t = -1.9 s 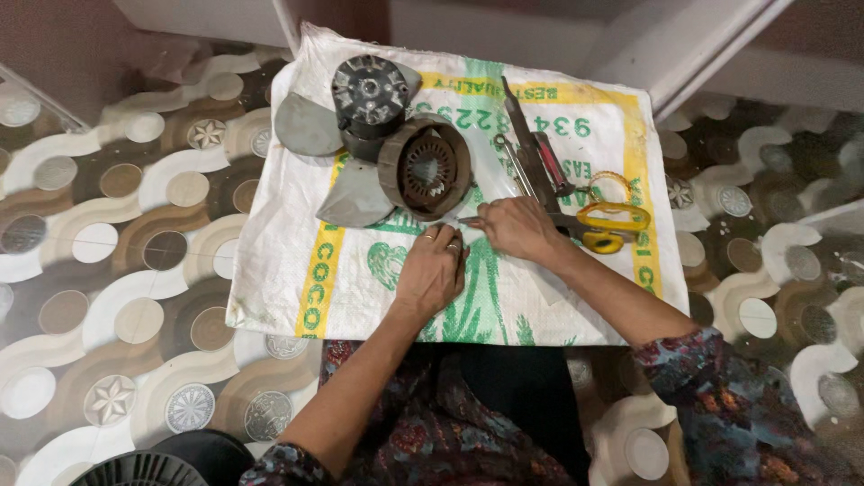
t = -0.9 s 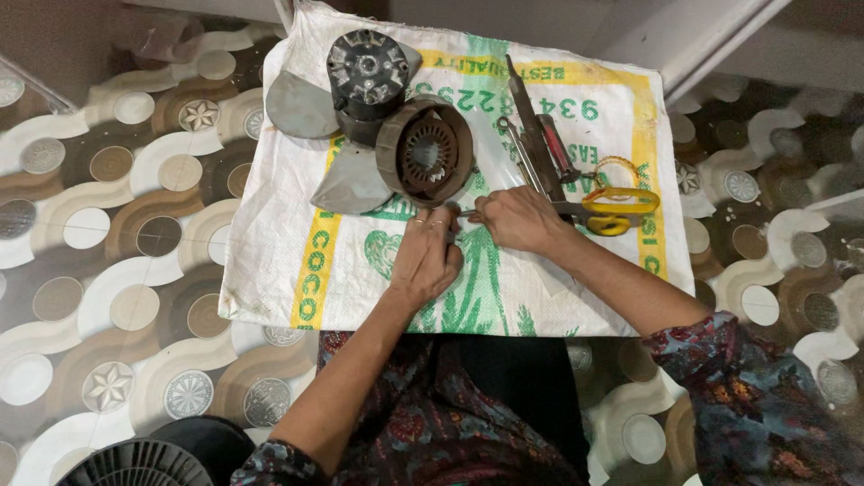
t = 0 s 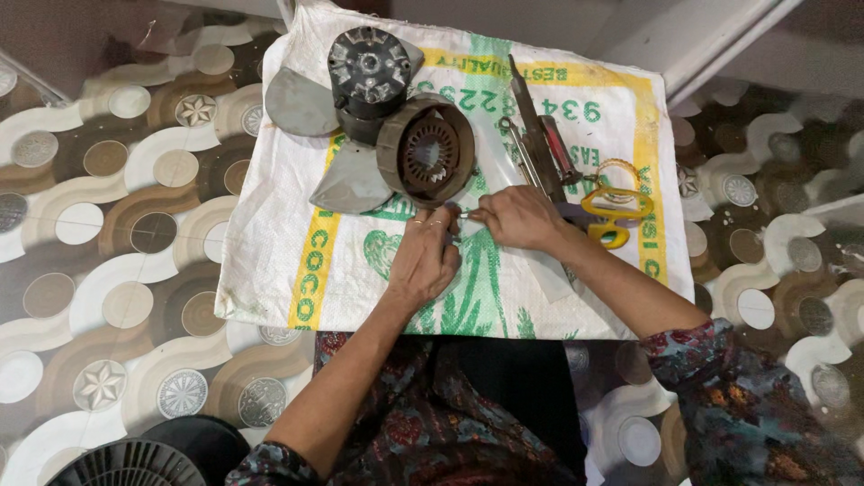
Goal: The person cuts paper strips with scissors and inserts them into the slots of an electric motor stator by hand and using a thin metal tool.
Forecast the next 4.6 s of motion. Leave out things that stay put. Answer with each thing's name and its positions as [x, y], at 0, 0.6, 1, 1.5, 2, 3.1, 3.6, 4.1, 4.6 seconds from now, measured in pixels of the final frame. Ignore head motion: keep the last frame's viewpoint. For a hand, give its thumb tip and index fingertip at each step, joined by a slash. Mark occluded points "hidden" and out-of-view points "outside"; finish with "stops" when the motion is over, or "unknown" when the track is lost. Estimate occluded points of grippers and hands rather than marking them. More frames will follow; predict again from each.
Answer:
yellow-handled scissors: [572, 213] [572, 211] [569, 208] [569, 202] [559, 202] stops
left hand: [447, 249]/[455, 218] [448, 248]/[455, 220] [448, 249]/[454, 215] [437, 239]/[436, 225] [436, 234]/[430, 218] [458, 215]/[460, 219] [463, 221]/[462, 223] [466, 226]/[462, 227] [466, 228]/[462, 230]
right hand: [483, 214]/[491, 220] [484, 218]/[492, 217] [493, 222]/[486, 221] [481, 182]/[499, 187] [457, 227]/[444, 202] [468, 218]/[464, 212] [467, 224]/[465, 218] stops

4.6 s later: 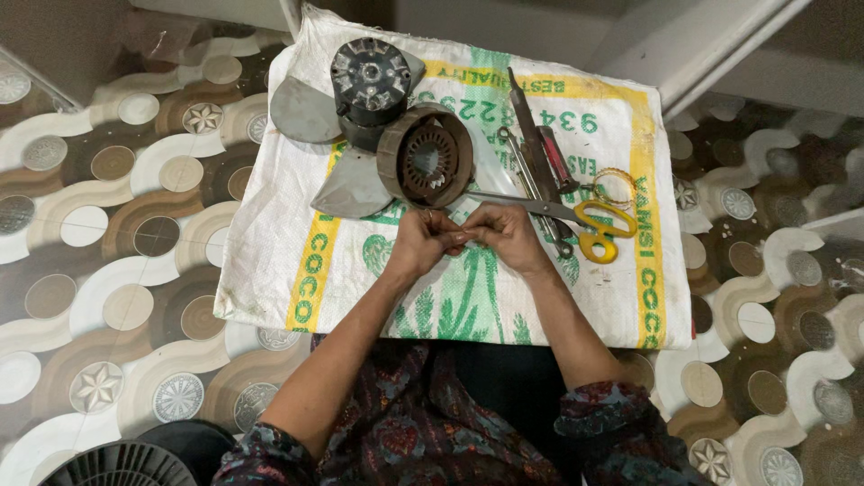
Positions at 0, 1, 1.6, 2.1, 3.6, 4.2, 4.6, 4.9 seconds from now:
small translucent paper strip: [463, 231] [468, 227] [466, 229] [465, 232] [467, 232] [471, 223] stops
left hand: [465, 235]/[462, 236] [462, 227]/[462, 230] [461, 231]/[461, 231] [464, 235]/[460, 235] [465, 236]/[460, 240] [467, 223]/[469, 223] [474, 215]/[473, 223] [476, 216]/[473, 222]
right hand: [467, 235]/[465, 231] [468, 233]/[464, 222] [469, 230]/[471, 227] [469, 234]/[471, 231] [470, 234]/[471, 227] [478, 221]/[479, 217] stops

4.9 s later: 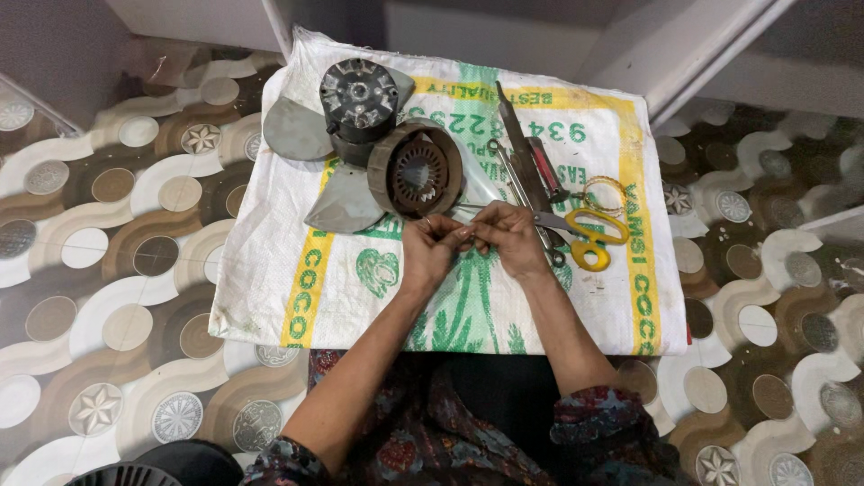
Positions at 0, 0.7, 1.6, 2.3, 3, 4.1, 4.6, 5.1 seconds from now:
left hand: [469, 227]/[466, 233] [467, 227]/[459, 236] [468, 241]/[457, 236] [455, 221]/[456, 223] [469, 224]/[468, 221] [465, 224]/[458, 227] [465, 217]/[455, 216] [459, 262]/[448, 230]

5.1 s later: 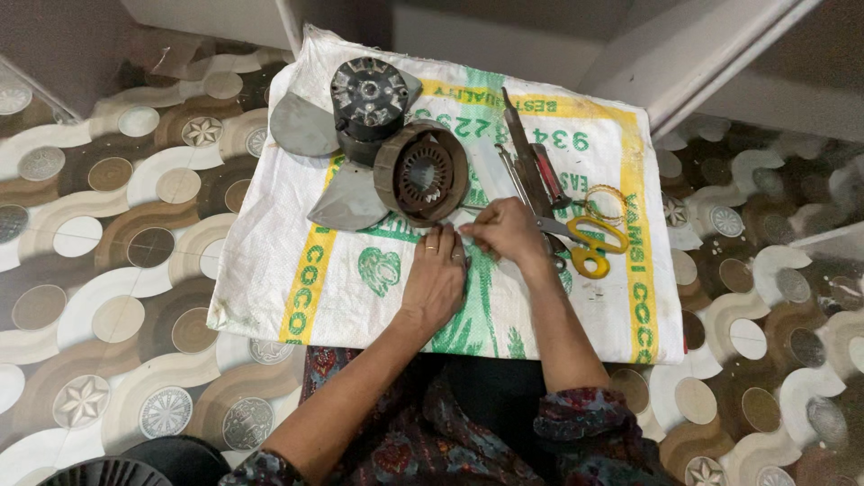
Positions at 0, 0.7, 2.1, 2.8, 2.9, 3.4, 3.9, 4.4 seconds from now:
yellow-handled scissors: [551, 227] [558, 225] [571, 229] stops
left hand: [461, 266]/[451, 233] [475, 263]/[458, 237] [477, 260]/[467, 234] [478, 262]/[462, 245] [480, 260]/[463, 244] [481, 260]/[465, 240] [483, 260]/[467, 248] [474, 256]/[466, 233]
right hand: [465, 228]/[475, 231] [492, 203]/[495, 195] [493, 229]/[492, 224] [494, 229]/[495, 226] [495, 228]/[494, 228] [498, 224]/[498, 227] [494, 217]/[500, 213] [502, 216]/[500, 212]

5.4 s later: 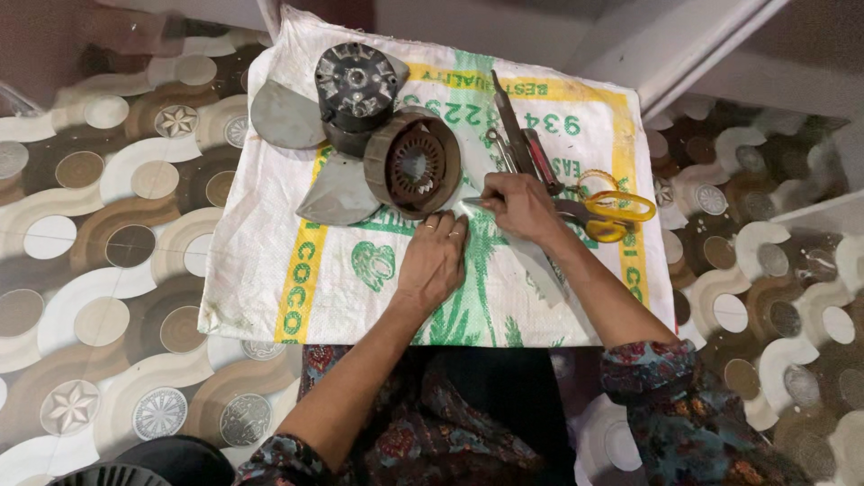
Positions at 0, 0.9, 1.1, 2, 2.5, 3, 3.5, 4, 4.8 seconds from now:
small translucent paper strip: [464, 212] [468, 213] [470, 214] [462, 220] [466, 217] [467, 215] [465, 216] [454, 239] [460, 215]
left hand: [460, 242]/[463, 216] [454, 247]/[459, 207] [460, 246]/[462, 205] [455, 255]/[456, 222] [454, 252]/[457, 213] [453, 252]/[459, 213] [455, 243]/[459, 219] [453, 245]/[452, 240] [452, 220]/[452, 213]
right hand: [492, 202]/[493, 197] [502, 215]/[492, 216] [499, 214]/[493, 215] [496, 217]/[495, 217] [500, 217]/[491, 218] [499, 215]/[494, 222] [487, 223]/[489, 223] [477, 206]/[471, 194] [467, 220]/[462, 212]

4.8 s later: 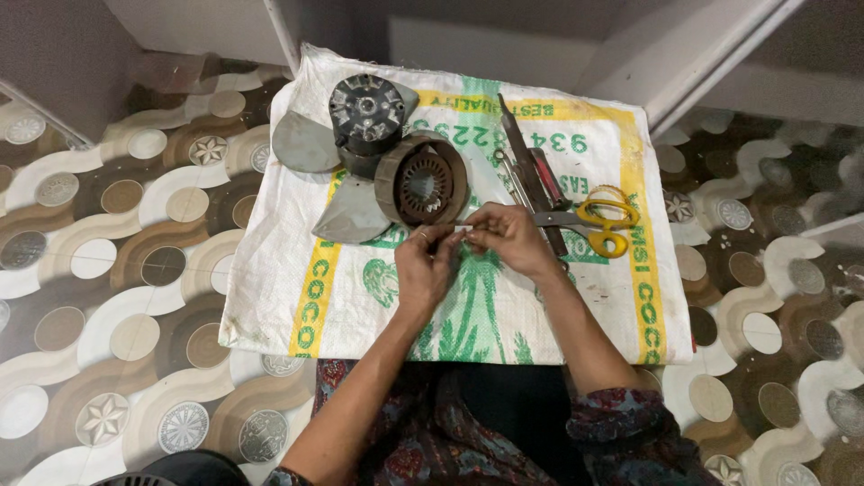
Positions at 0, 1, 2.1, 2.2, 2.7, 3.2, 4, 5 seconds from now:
small translucent paper strip: [463, 231] [463, 236] [460, 225] [460, 227] [461, 219] [458, 210] [452, 201] [450, 209]
left hand: [454, 236]/[455, 229] [455, 237]/[454, 232] [457, 231]/[458, 220] [457, 228]/[456, 223] [450, 213]/[455, 209] [450, 208]/[454, 200] [453, 142]/[441, 146] [466, 145]/[458, 141]
right hand: [471, 235]/[466, 228] [466, 248]/[462, 229] [465, 233]/[464, 230] [463, 233]/[462, 232] [464, 228]/[458, 219] [459, 215]/[455, 213] [470, 205]/[461, 198] [463, 214]/[461, 208]

